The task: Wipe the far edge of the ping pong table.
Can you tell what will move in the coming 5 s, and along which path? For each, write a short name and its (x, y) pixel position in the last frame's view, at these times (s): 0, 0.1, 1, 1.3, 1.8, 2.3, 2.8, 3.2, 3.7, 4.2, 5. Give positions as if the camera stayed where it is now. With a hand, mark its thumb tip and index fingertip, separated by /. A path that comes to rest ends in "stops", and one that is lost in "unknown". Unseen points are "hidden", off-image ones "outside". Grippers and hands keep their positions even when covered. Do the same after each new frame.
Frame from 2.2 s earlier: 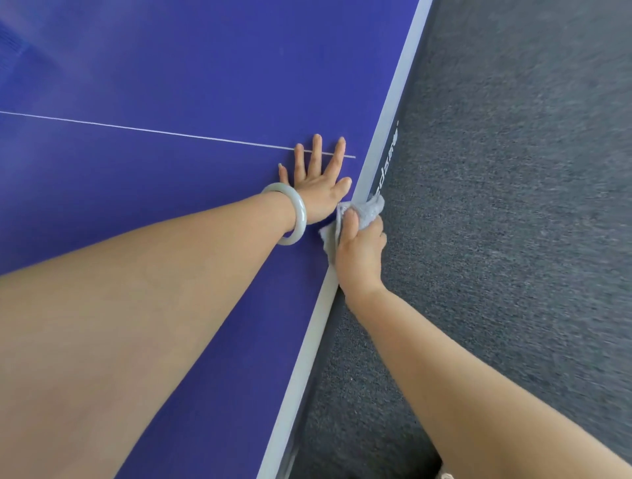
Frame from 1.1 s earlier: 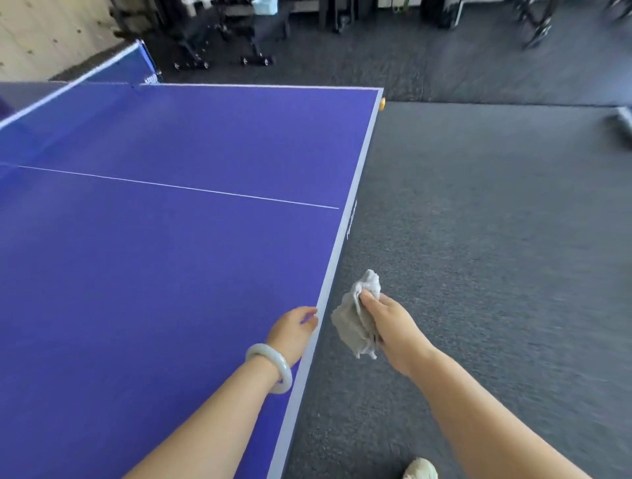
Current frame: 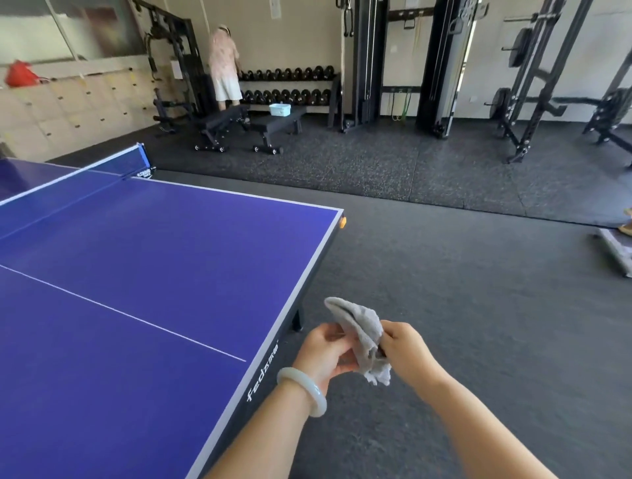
light grey cleaning cloth: (362, 336) (362, 313) (373, 186) (359, 183) (332, 175) (314, 173) (335, 210) (324, 210) (312, 215) (323, 210) (262, 207)
left hand: (362, 336)/(363, 335) (346, 319)/(350, 310) (365, 178)/(369, 183) (345, 169)/(350, 177) (320, 169)/(310, 177) (313, 172)/(312, 168) (295, 203)/(285, 203) (284, 207)/(272, 203) stops
right hand: (380, 337)/(379, 357) (382, 304)/(382, 320) (377, 152)/(374, 162) (362, 163)/(354, 180) (332, 158)/(330, 170) (321, 176)/(319, 175) (330, 208)/(333, 211) (318, 205)/(314, 213) (307, 209)/(304, 217) (319, 205)/(313, 214) (259, 199)/(262, 212)

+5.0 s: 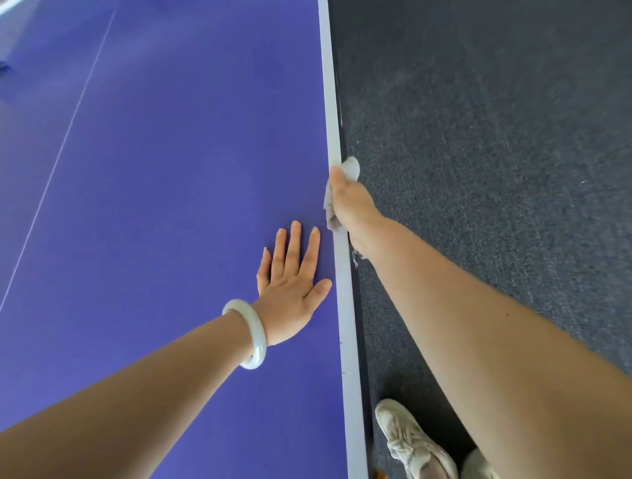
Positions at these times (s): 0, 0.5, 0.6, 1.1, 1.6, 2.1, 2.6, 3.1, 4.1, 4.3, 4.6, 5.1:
light grey cleaning cloth: (338, 190) (347, 240) (342, 197) (337, 197) (337, 162) (334, 144) (332, 117) (331, 106) (332, 101) (333, 103) (328, 49) (330, 79)
left hand: (323, 272)/(312, 228) (326, 277)/(310, 229) (328, 275)/(311, 229) (303, 157)/(289, 128) (306, 147)/(291, 124) (306, 146)/(292, 125) (304, 151)/(291, 130) (306, 155)/(292, 135) (304, 62)/(296, 51) (304, 57)/(292, 42) (305, 47)/(292, 42) (305, 45)/(291, 40)
right hand: (336, 169)/(339, 195) (338, 216)/(340, 241) (336, 175)/(339, 202) (332, 176)/(342, 188) (326, 145)/(344, 152) (326, 122)/(337, 142) (323, 100)/(331, 123) (324, 84)/(330, 111) (323, 86)/(325, 105) (322, 86)/(325, 107) (322, 26)/(322, 55) (320, 53)/(327, 82)

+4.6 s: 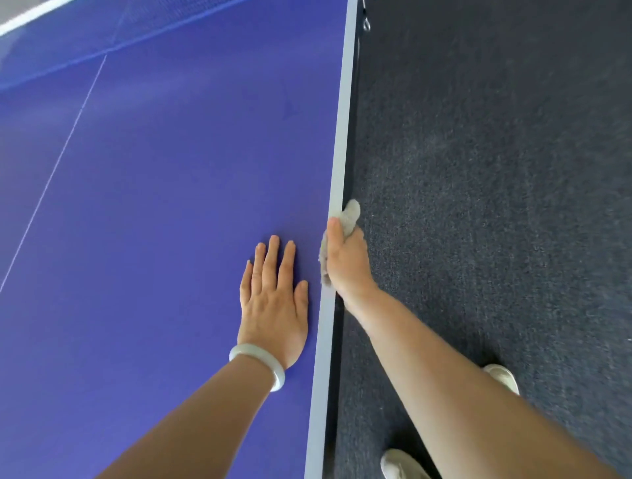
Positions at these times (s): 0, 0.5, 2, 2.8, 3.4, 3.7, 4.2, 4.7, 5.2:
light grey cleaning cloth: (337, 237) (332, 300) (335, 262) (344, 162) (347, 107) (345, 142) (349, 86) (347, 90) (351, 46)
left hand: (299, 281)/(287, 243) (299, 279)/(286, 241) (315, 160)/(312, 138) (320, 143)/(315, 119) (318, 140)/(314, 120) (320, 141)/(314, 123) (320, 149)/(313, 140) (317, 58)/(307, 37) (322, 48)/(309, 40)
right hand: (332, 216)/(329, 234) (321, 278)/(329, 282) (321, 239)/(333, 250) (337, 139)/(340, 165) (340, 88)/(349, 114) (338, 121)/(342, 146) (343, 61)/(341, 98) (341, 64)/(343, 95) (337, 41)/(362, 26)

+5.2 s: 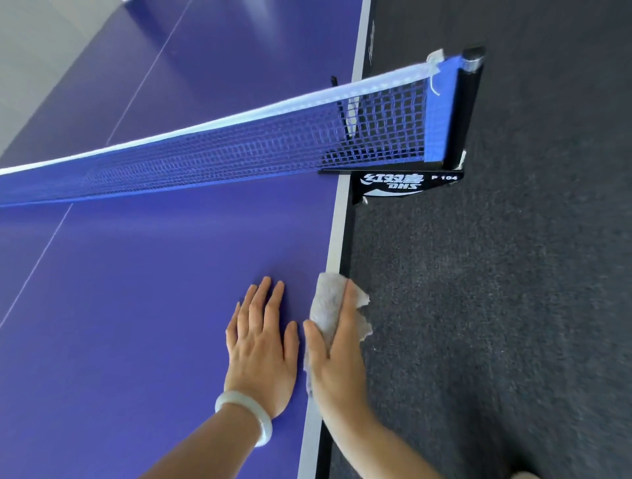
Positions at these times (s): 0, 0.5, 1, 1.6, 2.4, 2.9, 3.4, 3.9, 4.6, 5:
light grey cleaning cloth: (329, 316) (335, 241) (334, 255) (333, 277) (316, 416) (319, 407) outside outside outside outside
left hand: (288, 322)/(277, 282) (289, 320)/(278, 282) (288, 319)/(277, 281) (287, 319)/(276, 280) (288, 316)/(276, 281) outside/(233, 431) outside/(231, 447) outside/(232, 443) outside/(235, 441) outside
right hand: (308, 316)/(347, 277) (321, 243)/(348, 214) (316, 253)/(350, 228) (317, 268)/(341, 265) (299, 410)/(331, 375) (308, 400)/(332, 367) outside outside outside outside

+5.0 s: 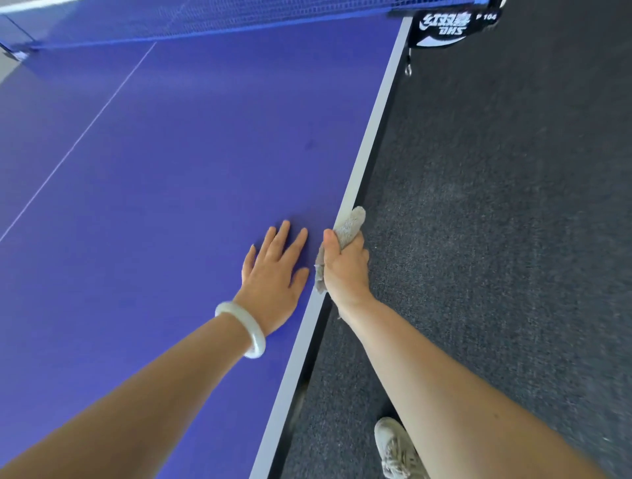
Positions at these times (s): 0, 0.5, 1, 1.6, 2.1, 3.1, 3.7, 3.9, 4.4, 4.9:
light grey cleaning cloth: (338, 242) (314, 331) (313, 332) (291, 405) (295, 384) (273, 462) outside outside outside outside
left hand: (302, 264)/(301, 225) (280, 316)/(278, 274) (287, 313)/(284, 269) (287, 309)/(285, 266) (286, 308)/(283, 266) outside/(234, 449) outside/(235, 442) (234, 478)/(238, 435) outside/(233, 470) outside
right hand: (329, 229)/(351, 225) (301, 323)/(327, 302) (302, 322)/(319, 314) (278, 397)/(298, 383) (285, 376)/(302, 363) (264, 456)/(290, 425) outside outside outside/(270, 466) outside

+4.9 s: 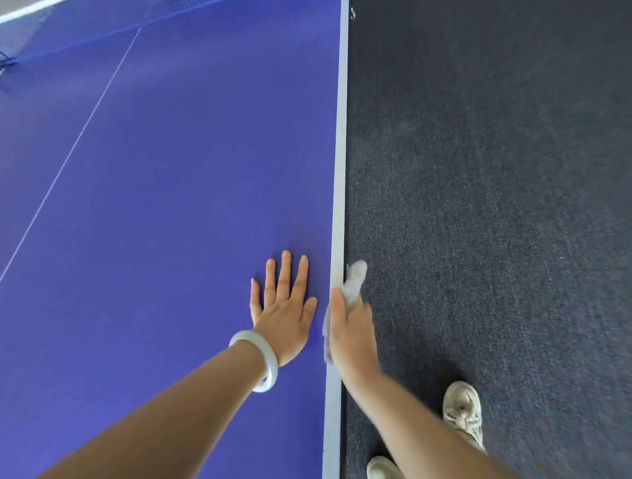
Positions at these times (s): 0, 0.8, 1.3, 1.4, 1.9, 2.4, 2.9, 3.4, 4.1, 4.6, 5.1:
light grey cleaning cloth: (344, 301) (342, 303) (343, 356) (342, 355) (342, 349) (340, 355) outside (327, 449) (336, 337) (336, 349) (342, 263)
left hand: (307, 293)/(298, 257) (308, 291)/(301, 254) (306, 290)/(301, 254) (306, 295)/(303, 258) (303, 395)/(291, 356) (306, 393)/(296, 349) (304, 390)/(296, 347) (304, 391)/(294, 348) (297, 389)/(293, 346) (325, 230)/(320, 197) (329, 197)/(320, 170)
right hand: (335, 290)/(329, 307) (332, 287)/(328, 293) (331, 344)/(333, 345) (331, 345)/(335, 340) (335, 340)/(341, 331) (334, 347)/(339, 343) outside/(342, 434) (306, 456)/(350, 400) (328, 326)/(343, 321) (326, 332)/(339, 322) (337, 241)/(339, 249)

